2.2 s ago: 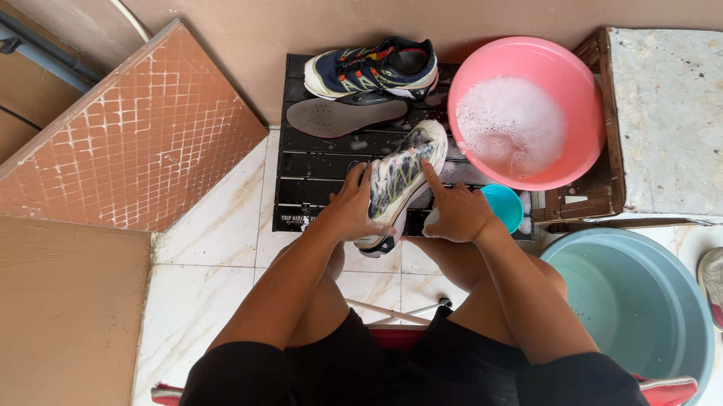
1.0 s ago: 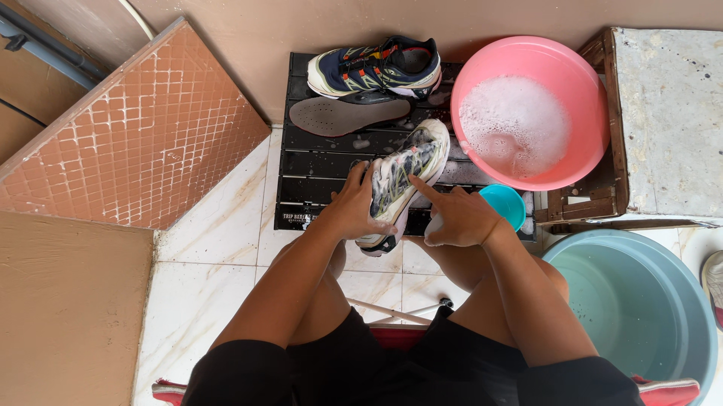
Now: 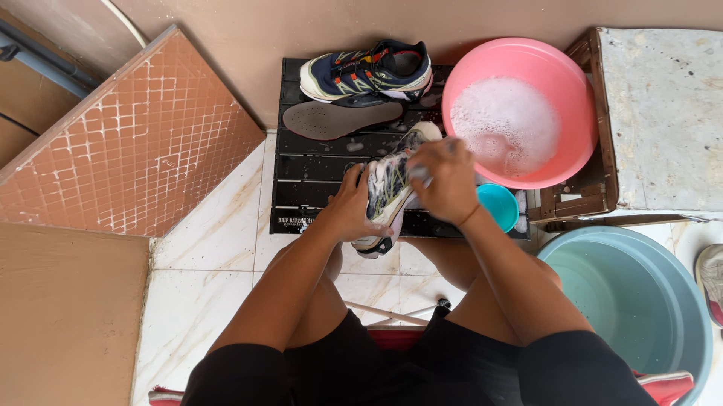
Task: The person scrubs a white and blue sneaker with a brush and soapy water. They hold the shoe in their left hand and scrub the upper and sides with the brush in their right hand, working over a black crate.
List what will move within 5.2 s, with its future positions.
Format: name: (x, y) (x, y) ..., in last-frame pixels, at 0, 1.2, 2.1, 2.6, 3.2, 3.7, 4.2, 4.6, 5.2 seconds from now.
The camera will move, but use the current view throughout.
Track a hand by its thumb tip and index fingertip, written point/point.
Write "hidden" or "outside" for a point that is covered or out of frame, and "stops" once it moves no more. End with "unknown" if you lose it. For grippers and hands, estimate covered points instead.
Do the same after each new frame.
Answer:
soapy white and blue sneaker: (392, 187) (382, 197) (380, 190) (383, 194) (392, 180) (378, 183) stops
small pale blue scrub brush: (419, 175) (400, 182) (390, 181) (394, 180) (459, 140) (414, 169) (402, 169) (383, 180) (408, 169)
left hand: (398, 234)/(369, 166) (370, 256)/(372, 167) (385, 240)/(364, 166) (390, 240)/(371, 167) (365, 237)/(372, 165) (377, 204)/(358, 178) (366, 193)/(357, 171) (376, 209)/(364, 168) (359, 193)/(357, 186)
right hand: (417, 177)/(410, 169) (388, 191)/(401, 182) (381, 186)/(392, 185) (393, 182)/(397, 178) (445, 142)/(462, 135) (403, 170)/(412, 163) (391, 175)/(399, 166) (372, 187)/(377, 182) (399, 172)/(408, 164)

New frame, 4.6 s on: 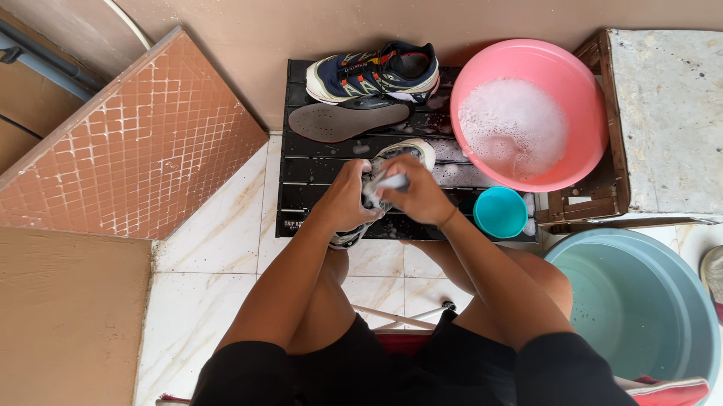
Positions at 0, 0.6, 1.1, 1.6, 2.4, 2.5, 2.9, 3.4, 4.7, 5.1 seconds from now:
small pale blue scrub brush: (390, 183) (415, 172) (409, 173) (400, 172) (419, 169) (418, 170) (420, 169) (417, 172) (410, 169) (408, 163)
left hand: (383, 212)/(370, 172) (365, 197)/(363, 189) (364, 198)/(366, 192) (374, 207)/(372, 198) (353, 206)/(351, 206) (350, 202)/(348, 202) (362, 179)/(359, 182) (371, 187)/(365, 186) (371, 186)/(362, 158) (376, 183)/(362, 185)
right hand: (378, 191)/(384, 185) (405, 175)/(414, 166) (401, 178)/(405, 174) (391, 175)/(392, 171) (410, 169)/(416, 165) (410, 170)/(415, 164) (410, 171)/(416, 165) (408, 174)/(412, 167) (400, 168)/(408, 172) (401, 166)/(404, 157)

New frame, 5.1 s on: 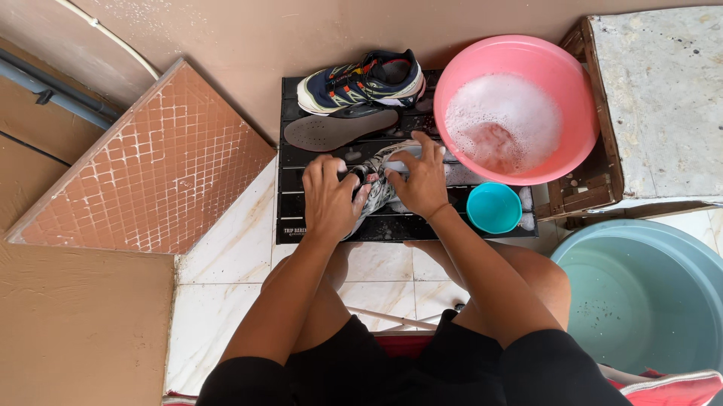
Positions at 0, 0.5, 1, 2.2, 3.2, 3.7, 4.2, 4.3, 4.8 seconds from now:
small pale blue scrub brush: (396, 166) (395, 169) (396, 174) (391, 177) (382, 182) (385, 189) (390, 180) (394, 172) (402, 167)
left hand: (366, 188)/(352, 190) (354, 168)/(351, 184) (358, 166)/(356, 182) (370, 181)/(363, 182) (341, 161)/(348, 169) (350, 164)/(351, 171) (357, 165)/(356, 173) (361, 168)/(358, 175) (369, 171)/(366, 179)
right hand: (390, 170)/(393, 161) (390, 175)/(398, 169) (388, 178)/(396, 176) (384, 181)/(390, 179) (372, 187)/(380, 183) (372, 195)/(376, 194) (378, 184)/(385, 182) (388, 178)/(396, 170) (399, 172)/(405, 166)

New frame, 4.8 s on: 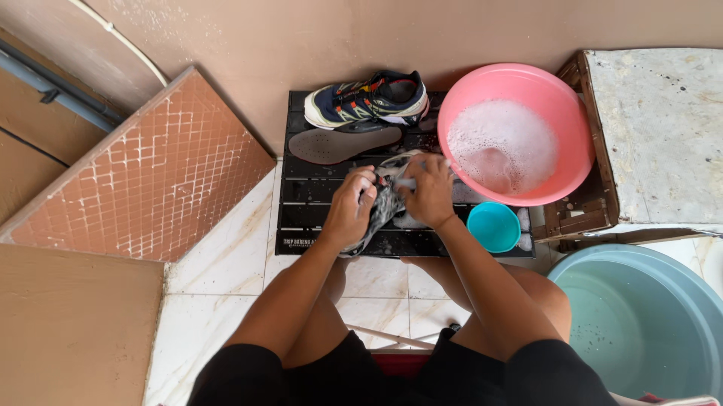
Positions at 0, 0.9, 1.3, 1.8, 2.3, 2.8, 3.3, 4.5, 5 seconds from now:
soapy white and blue sneaker: (384, 200) (373, 200) (369, 202) (373, 200) (366, 209) (366, 206) (371, 207) (368, 204) (364, 207)
small pale blue scrub brush: (404, 184) (395, 190) (385, 199) (413, 174) (383, 198) (382, 196) (394, 182) (386, 184) (382, 193)
left hand: (374, 185)/(370, 193) (359, 175)/(356, 190) (364, 180)/(357, 193) (355, 188)/(347, 189) (357, 195)/(350, 201) (359, 193)/(350, 203) (357, 192)/(349, 190) (348, 187)/(350, 183) (351, 201)/(350, 177)
right hand: (401, 188)/(408, 183) (401, 200)/(402, 183) (379, 217)/(388, 195) (406, 186)/(415, 161) (374, 210)/(372, 190) (371, 206)/(375, 185) (386, 187)/(393, 172) (377, 192)/(389, 177) (370, 202)/(375, 192)

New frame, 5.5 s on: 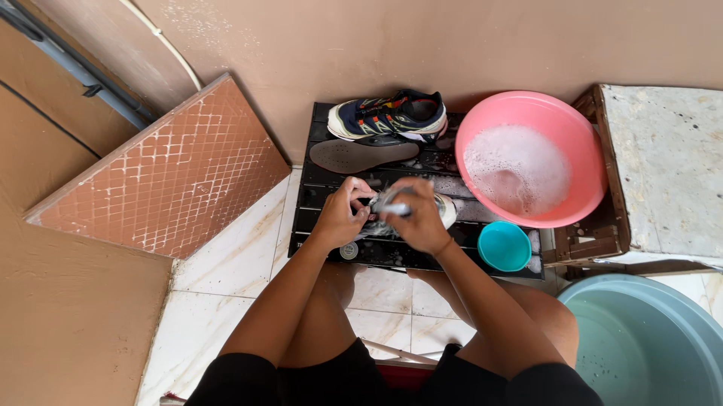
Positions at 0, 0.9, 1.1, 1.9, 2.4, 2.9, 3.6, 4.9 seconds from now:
soapy white and blue sneaker: (377, 214) (381, 217) (385, 215) (379, 216) (379, 217) (397, 212) (387, 217) (393, 211)
small pale blue scrub brush: (394, 209) (398, 204) (409, 195) (392, 207) (394, 205) (507, 189) (405, 205) (443, 199)
left hand: (366, 211)/(368, 192) (368, 217)/(371, 201) (374, 210)/(370, 198) (369, 206)/(370, 195) (367, 206)/(369, 196) (372, 210)/(368, 200) (370, 209)/(365, 197) (358, 200)/(349, 195)
right hand: (382, 213)/(389, 213) (389, 210)/(394, 203) (400, 198)/(409, 191) (383, 212)/(391, 210) (385, 210)/(396, 203) (501, 194)/(505, 189) (395, 211)/(399, 204) (438, 207)/(444, 199)

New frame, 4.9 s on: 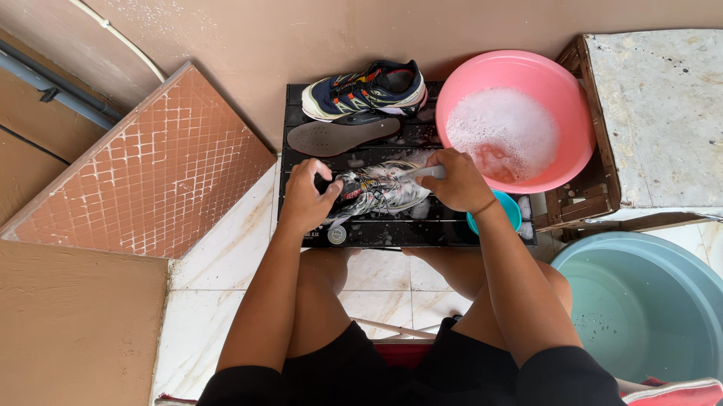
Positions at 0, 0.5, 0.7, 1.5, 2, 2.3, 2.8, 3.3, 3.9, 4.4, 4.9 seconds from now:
soapy white and blue sneaker: (375, 191) (369, 191) (364, 187) (358, 174) (360, 178) (361, 178) (365, 174) (369, 173) (380, 184) (374, 176) (373, 178)
small pale blue scrub brush: (427, 174) (419, 181) (425, 168) (424, 160) (488, 148) (491, 158) (381, 185) (376, 202) (397, 178) (396, 180) (372, 203)
left hand: (338, 183)/(328, 178) (322, 216)/(324, 202) (327, 208)/(323, 195) (323, 193)/(313, 189) (328, 205)/(317, 199) (330, 204)/(317, 196) (340, 204)/(327, 197) (352, 209)/(341, 179) (368, 226)/(367, 183) (354, 216)/(363, 179) (364, 219)/(359, 175)
right hand: (423, 182)/(428, 173) (416, 189)/(422, 181) (420, 171)/(425, 166) (415, 161)/(425, 158) (480, 153)/(491, 148) (486, 159)/(491, 151) (376, 191)/(380, 184) (362, 210)/(367, 203) (381, 176)/(390, 167) (376, 184)/(402, 164) (356, 216)/(373, 196)

